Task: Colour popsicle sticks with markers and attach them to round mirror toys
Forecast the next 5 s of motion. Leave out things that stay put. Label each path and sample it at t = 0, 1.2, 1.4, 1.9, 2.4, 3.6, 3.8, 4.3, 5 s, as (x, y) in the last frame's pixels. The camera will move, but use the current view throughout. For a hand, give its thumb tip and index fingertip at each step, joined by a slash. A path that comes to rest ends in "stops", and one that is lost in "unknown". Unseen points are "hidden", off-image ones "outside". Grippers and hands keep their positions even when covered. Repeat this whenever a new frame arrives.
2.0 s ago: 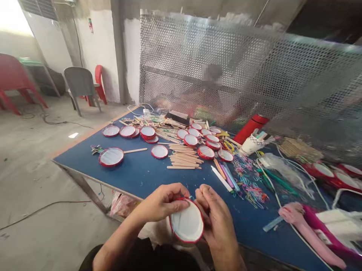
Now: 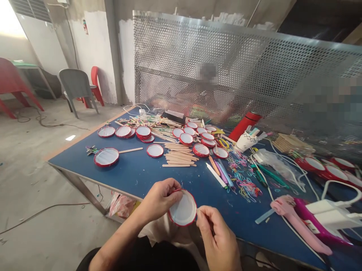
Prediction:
red-rimmed round mirror toy: (182, 208) (177, 192) (177, 196) (178, 197) (178, 195) (178, 204) (176, 208) (174, 214) (175, 205)
blue rubber band: (188, 202) (175, 192) (173, 191) (174, 196) (174, 195) hidden hidden (162, 220) hidden
red rubber band: hidden hidden hidden hidden (217, 177) (212, 182) (189, 189) (183, 194) (182, 204)
left hand: (183, 193)/(180, 194) (177, 179)/(172, 181) (176, 181)/(174, 179) (175, 182)/(180, 184) (174, 181)/(181, 181) (179, 189)/(178, 193) (181, 191)/(179, 190) (183, 197)/(178, 198) (181, 187)/(175, 190)

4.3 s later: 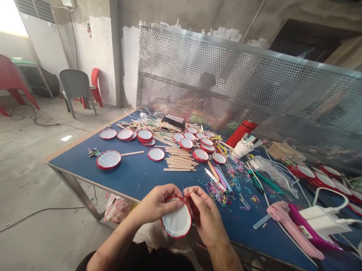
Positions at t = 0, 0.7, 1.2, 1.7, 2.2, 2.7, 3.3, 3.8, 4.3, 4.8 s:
red-rimmed round mirror toy: (176, 218) (178, 209) (179, 207) (179, 207) (188, 208) (186, 210) (187, 212) (200, 208) (199, 209) (188, 211)
red rubber band: (186, 198) (184, 208) (185, 207) (185, 207) (196, 212) (191, 215) (193, 215) (207, 213) (206, 213) (192, 216)
left hand: (187, 201)/(180, 202) (183, 191)/(178, 194) (180, 190)/(177, 192) (180, 191)/(178, 193) (179, 194)/(178, 187) (181, 197)/(184, 197) (180, 196)/(186, 197) (181, 214)/(193, 194) (179, 211)/(194, 195) (186, 208)/(188, 190)
right hand: (189, 190)/(188, 197) (191, 223)/(183, 225) (191, 220)/(185, 228) (199, 213)/(190, 210) (197, 207)/(192, 212) (191, 211)/(189, 219) (196, 210)/(192, 218) (207, 207)/(204, 215) (206, 209)/(203, 214) (195, 214)/(193, 221)

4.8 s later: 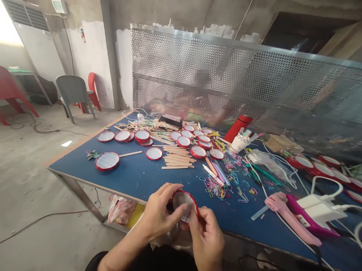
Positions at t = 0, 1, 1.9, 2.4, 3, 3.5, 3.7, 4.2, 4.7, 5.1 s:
red-rimmed round mirror toy: (186, 206) (183, 211) (185, 212) (180, 217) (176, 218) (175, 220) (185, 208) (192, 198) stops
red rubber band: (190, 211) hidden hidden (186, 217) (182, 219) (181, 220) (192, 211) (199, 203) (201, 204) (196, 205)
left hand: (183, 204)/(185, 186) (180, 204)/(184, 197) (174, 197)/(182, 194) (174, 203)/(177, 204) (171, 207)/(169, 204) (172, 206)/(168, 206) (178, 200)/(173, 190) (178, 211)/(185, 184) (176, 208)/(187, 184) (181, 208)/(183, 180)
right hand: (193, 208)/(191, 216) (186, 217)/(185, 219) (187, 216)/(184, 220) (189, 211)/(184, 216) (185, 213)/(179, 216) (185, 213)/(178, 215) (192, 205)/(189, 207) (198, 198)/(197, 202) (199, 200)/(198, 203) (196, 203)/(195, 209)

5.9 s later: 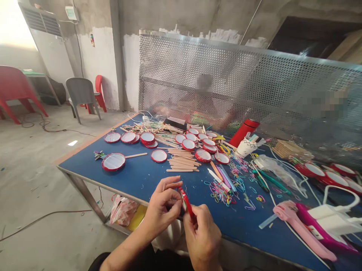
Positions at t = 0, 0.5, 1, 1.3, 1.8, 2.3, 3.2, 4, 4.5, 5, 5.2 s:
red-rimmed round mirror toy: (186, 203) (187, 205) (204, 196) (198, 195) (195, 197) (196, 201) (193, 197) (195, 198) (195, 197) (201, 196) (192, 199)
red rubber band: hidden hidden (209, 200) (202, 198) (199, 200) (200, 203) (197, 196) (198, 198) (197, 199) (204, 199) (196, 201)
left hand: (179, 199)/(182, 205) (178, 198)/(180, 204) (185, 196)/(181, 194) (190, 213)/(188, 182) (183, 211)/(187, 185) (181, 206)/(190, 189) (180, 200)/(186, 185) (179, 207)/(187, 183) (179, 208)/(187, 184) (183, 182)/(183, 177) (183, 174)/(182, 177)
right hand: (191, 208)/(187, 209) (193, 208)/(188, 209) (210, 198)/(211, 203) (205, 195)/(205, 200) (201, 199)/(200, 204) (203, 200)/(202, 207) (199, 199)/(198, 206) (201, 199)/(201, 205) (202, 199)/(200, 204) (208, 196)/(206, 200) (201, 194)/(197, 200)

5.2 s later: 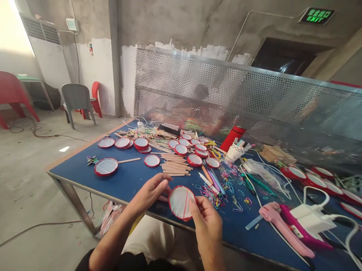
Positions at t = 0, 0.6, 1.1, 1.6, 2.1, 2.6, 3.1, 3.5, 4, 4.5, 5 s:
red-rimmed round mirror toy: (182, 202) (168, 193) (164, 192) (163, 187) (167, 199) (167, 204) (165, 207) (164, 210) (165, 206) stops
blue rubber band: hidden hidden hidden hidden hidden hidden hidden (155, 217) (158, 210) (159, 211) hidden
red rubber band: (186, 204) (170, 193) (166, 192) (166, 188) (169, 201) (168, 207) (167, 210) (166, 213) (168, 208) stops
pink rubber band: hidden hidden hidden hidden (209, 190) (187, 187) (173, 189) (174, 195) (173, 198) (170, 205) (171, 206)
left hand: (173, 178)/(173, 181) (171, 180)/(170, 186) (165, 175)/(164, 185) (163, 173)/(163, 179) (172, 186)/(168, 192) (174, 194)/(169, 196) (172, 193)/(173, 193) (172, 198)/(169, 200) (169, 191)/(167, 194) (167, 191)/(166, 193) (165, 192)/(165, 194)
right hand: (190, 196)/(187, 203) (174, 200)/(173, 200) (171, 204)/(167, 214) (177, 200)/(172, 203) (211, 188)/(210, 191) (192, 184)/(190, 189) (176, 188)/(174, 194) (177, 189)/(175, 194) (179, 207)/(175, 212) (176, 216)/(171, 221) (177, 213)/(172, 218)

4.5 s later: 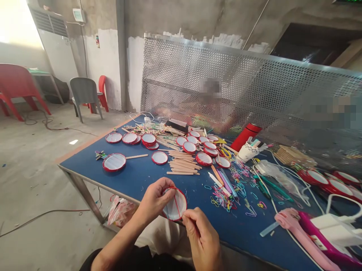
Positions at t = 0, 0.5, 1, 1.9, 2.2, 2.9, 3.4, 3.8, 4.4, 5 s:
red-rimmed round mirror toy: (174, 204) (174, 206) (173, 202) (173, 202) (175, 204) (183, 192) (179, 197) (177, 200) stops
red rubber band: (178, 207) (177, 209) (176, 205) (177, 204) (178, 205) (186, 192) (181, 197) (180, 201) stops
left hand: (177, 190)/(175, 192) (175, 192)/(174, 194) (174, 188)/(172, 190) (175, 190)/(176, 191) (175, 190)/(177, 192) (177, 189)/(174, 180) (170, 186)/(173, 188) (169, 190)/(169, 190) (170, 189)/(168, 190) (170, 190)/(168, 192)
right hand: (186, 218)/(180, 222) (187, 214)/(181, 219) (191, 214)/(186, 218) (181, 208)/(184, 198) (182, 207)/(184, 197) (190, 194)/(191, 190) (185, 203)/(186, 197) stops

